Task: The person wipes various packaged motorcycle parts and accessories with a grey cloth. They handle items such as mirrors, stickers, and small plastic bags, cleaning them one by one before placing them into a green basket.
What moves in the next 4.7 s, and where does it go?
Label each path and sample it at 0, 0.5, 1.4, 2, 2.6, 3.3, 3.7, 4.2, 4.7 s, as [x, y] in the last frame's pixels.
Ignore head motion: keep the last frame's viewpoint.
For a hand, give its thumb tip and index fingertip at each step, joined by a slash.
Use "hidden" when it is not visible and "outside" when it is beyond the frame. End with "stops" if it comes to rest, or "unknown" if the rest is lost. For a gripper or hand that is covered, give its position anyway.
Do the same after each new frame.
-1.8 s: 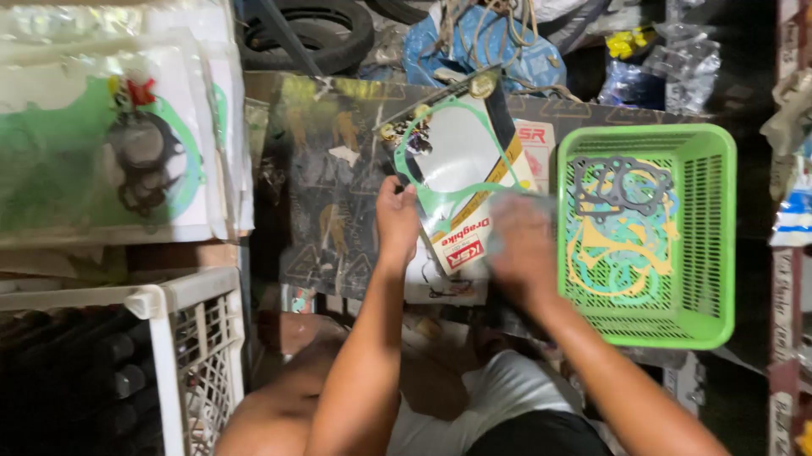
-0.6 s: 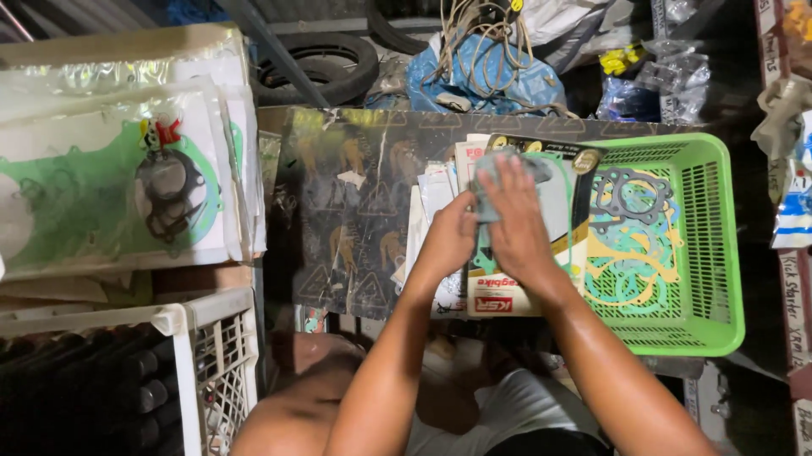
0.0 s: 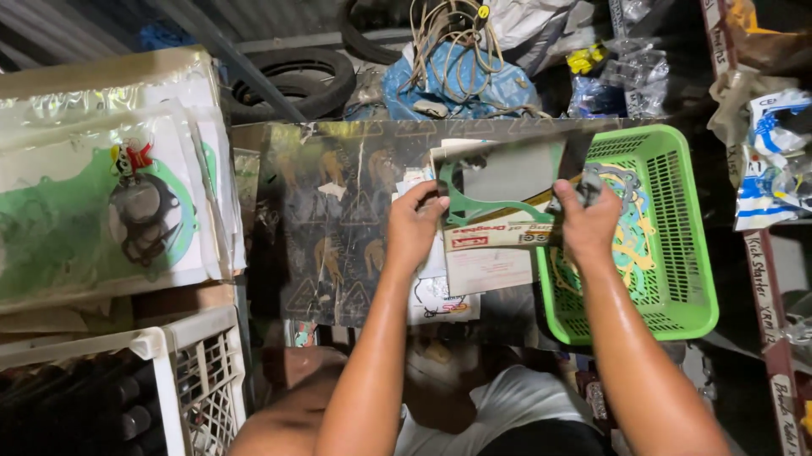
grey cloth: [584, 187] [592, 162] [642, 215] [668, 243] [641, 229] [478, 214] [470, 200] [454, 186] [442, 208]
KSR green gasket package: [507, 193] [567, 214] [665, 221] [602, 240] [599, 227] stops
left hand: [447, 202]/[446, 185] [454, 190]/[471, 189] [624, 277]/[621, 258] [585, 252]/[554, 233] [527, 246]/[537, 232] [451, 277]/[457, 242] [457, 285]/[454, 245] [443, 290]/[441, 249] [451, 290]/[443, 253]
right hand: [554, 182]/[566, 192] [618, 204]/[619, 185] [670, 262]/[644, 234] [660, 246]/[680, 240] [642, 226]/[646, 211] [455, 263]/[453, 252] [460, 220]/[468, 185] [463, 174]/[477, 147] [440, 225]/[442, 185]

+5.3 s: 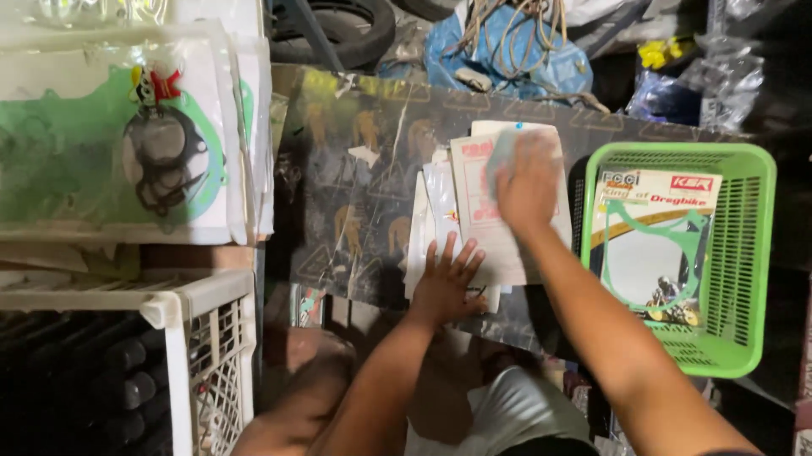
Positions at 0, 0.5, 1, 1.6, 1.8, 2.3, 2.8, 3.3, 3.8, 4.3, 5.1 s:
grey cloth: [510, 155] [467, 227] [487, 267] [543, 231] [533, 234] [537, 257] [532, 271] [543, 273] [648, 273] [633, 257] [518, 206]
KSR green gasket package: [505, 208] [505, 208] [505, 208] [505, 208] [505, 208] [517, 216] [512, 225] [532, 231] [592, 208] [514, 205] [509, 212]
left hand: [486, 309]/[480, 253] [477, 320]/[474, 263] [483, 320]/[477, 263] [485, 333]/[485, 268] [485, 322]/[484, 269] [498, 250]/[474, 238] [476, 245]/[468, 250] [519, 251]/[505, 248] [583, 258]/[569, 230] [472, 231]/[460, 235] [488, 285]/[476, 210]
right hand: [501, 170]/[521, 138] [474, 249]/[468, 212] [481, 292]/[491, 253] [542, 238]/[571, 218] [523, 248]/[553, 219] [537, 268]/[547, 241] [538, 282]/[539, 252] [541, 278]/[547, 247] [633, 287]/[660, 250] [637, 253]/[651, 237] [502, 232]/[511, 199]

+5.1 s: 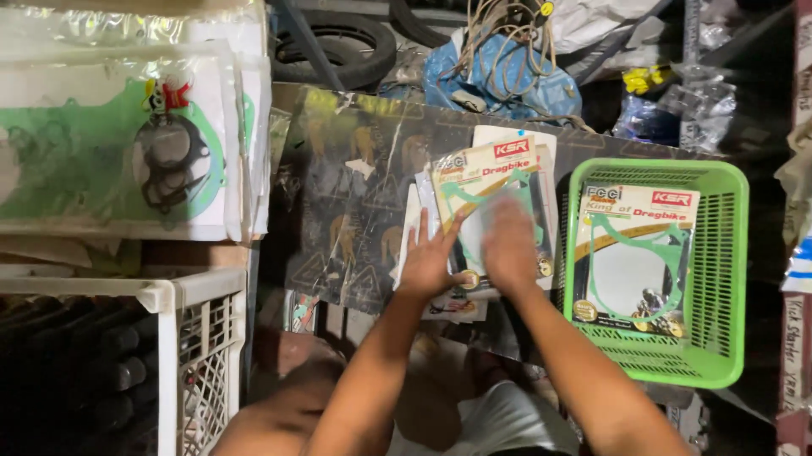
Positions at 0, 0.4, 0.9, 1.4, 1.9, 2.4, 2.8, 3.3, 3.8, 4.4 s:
grey cloth: [502, 209] [516, 170] [515, 164] [545, 209] [540, 248] [541, 246] [491, 231] [495, 185] [504, 159] [504, 243]
right hand: [487, 234]/[496, 203] [489, 195]/[500, 167] [497, 187]/[504, 164] [514, 226]/[541, 202] [511, 272]/[533, 245] [515, 266]/[542, 245] [482, 267]/[481, 235] [488, 214]/[485, 186] [482, 182]/[490, 153] [479, 261]/[505, 219]

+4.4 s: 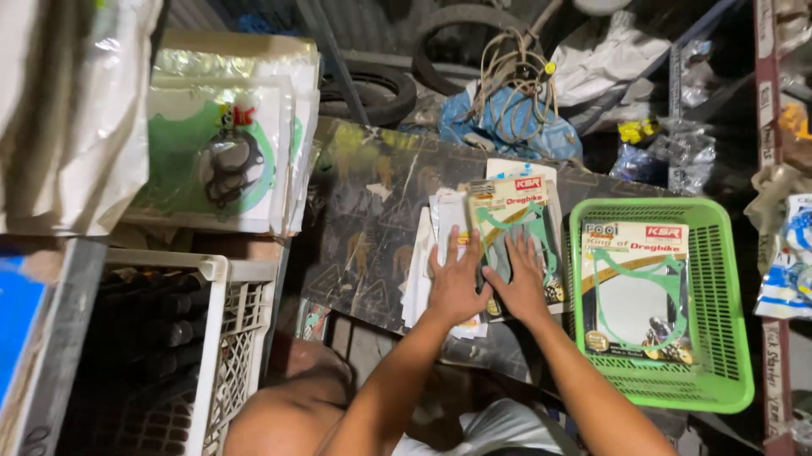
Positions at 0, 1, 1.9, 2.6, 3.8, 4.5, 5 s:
grey cloth: [506, 253] [520, 292] [599, 282] [649, 312] [508, 247] [548, 267] [544, 260]
KSR green gasket package: [514, 244] [504, 249] [537, 269] [652, 290] [640, 287] stops
KSR green gasket package: hidden [521, 235] [521, 235] [521, 235] [521, 235] [521, 235] [500, 240]
left hand: [488, 284]/[474, 231] [502, 262]/[499, 264] [517, 297]/[493, 280] [617, 336]/[616, 320] [483, 304]/[476, 278] [460, 320]/[474, 304] [482, 237]/[474, 223]
right hand: [483, 268]/[507, 233] [519, 303]/[528, 267] [603, 289]/[609, 277] [670, 336]/[673, 312] [489, 283]/[501, 257] [515, 288]/[544, 269] [528, 245]/[563, 237]

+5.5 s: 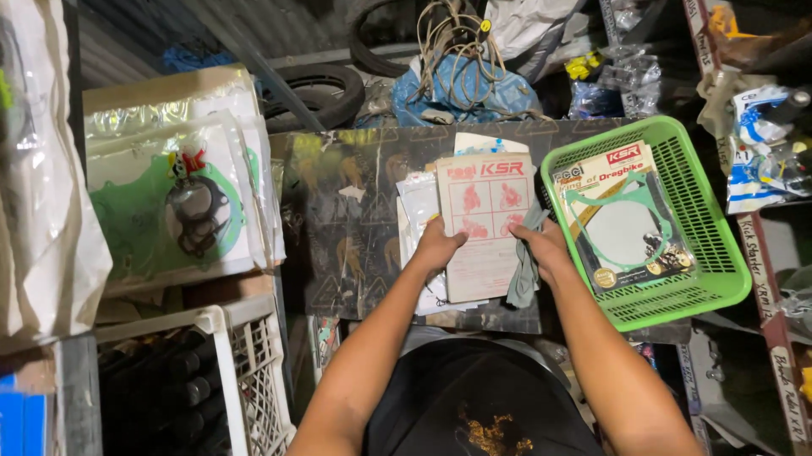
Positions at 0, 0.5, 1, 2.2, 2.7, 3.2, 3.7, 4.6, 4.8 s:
grey cloth: [527, 257] [542, 227] [533, 210] [468, 198] [520, 211] [526, 223] [534, 229] [552, 230] [560, 230]
KSR green gasket package: [487, 225] [496, 246] [488, 244] [488, 244] [488, 244] [488, 244] [494, 245] [492, 240] [486, 232]
left hand: [469, 237]/[457, 224] [470, 264]/[458, 224] [461, 283]/[476, 253] [461, 294]/[463, 268] [473, 289]/[469, 264] [477, 244]/[466, 221] [493, 265]/[458, 244] [474, 271]/[466, 266] [466, 268]/[458, 262]
right hand: [508, 229]/[523, 213] [537, 237]/[546, 210] [492, 226]/[507, 203] [469, 217]/[459, 209] [490, 232]/[504, 212] [515, 266]/[507, 238] [524, 284]/[515, 249] [533, 284]/[521, 248] [535, 272]/[538, 227]

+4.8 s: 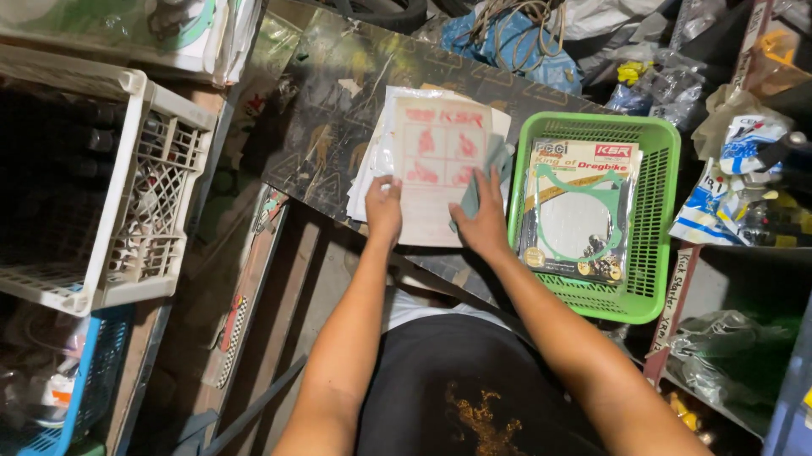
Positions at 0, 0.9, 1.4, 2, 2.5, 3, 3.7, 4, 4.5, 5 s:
grey cloth: [488, 175] [520, 160] [554, 155] [543, 167] [550, 175] [508, 157] [612, 139] [590, 140] [589, 189] [583, 188]
KSR green gasket package: [440, 171] [453, 161] [479, 155] [505, 152] [502, 143] [505, 136] [524, 145] [526, 143] [528, 145] [533, 135]
KSR green gasket package: hidden hidden hidden hidden hidden hidden hidden hidden [461, 129] [461, 163]
left hand: [396, 182]/[394, 178] [444, 186]/[426, 167] [452, 168]/[448, 157] [485, 166]/[486, 162] [478, 154]/[495, 161] [471, 153]/[496, 154] [490, 157]/[508, 160] [504, 157]/[510, 166] [445, 147]/[474, 165] [458, 167]/[446, 134]
right hand: [452, 209]/[474, 168] [525, 199]/[514, 162] [551, 197]/[539, 158] [528, 211]/[561, 159] [528, 211]/[548, 167] [482, 221]/[497, 179] [581, 178]/[603, 144] [549, 191]/[572, 153] [585, 177]/[598, 169] [583, 175]/[591, 164]

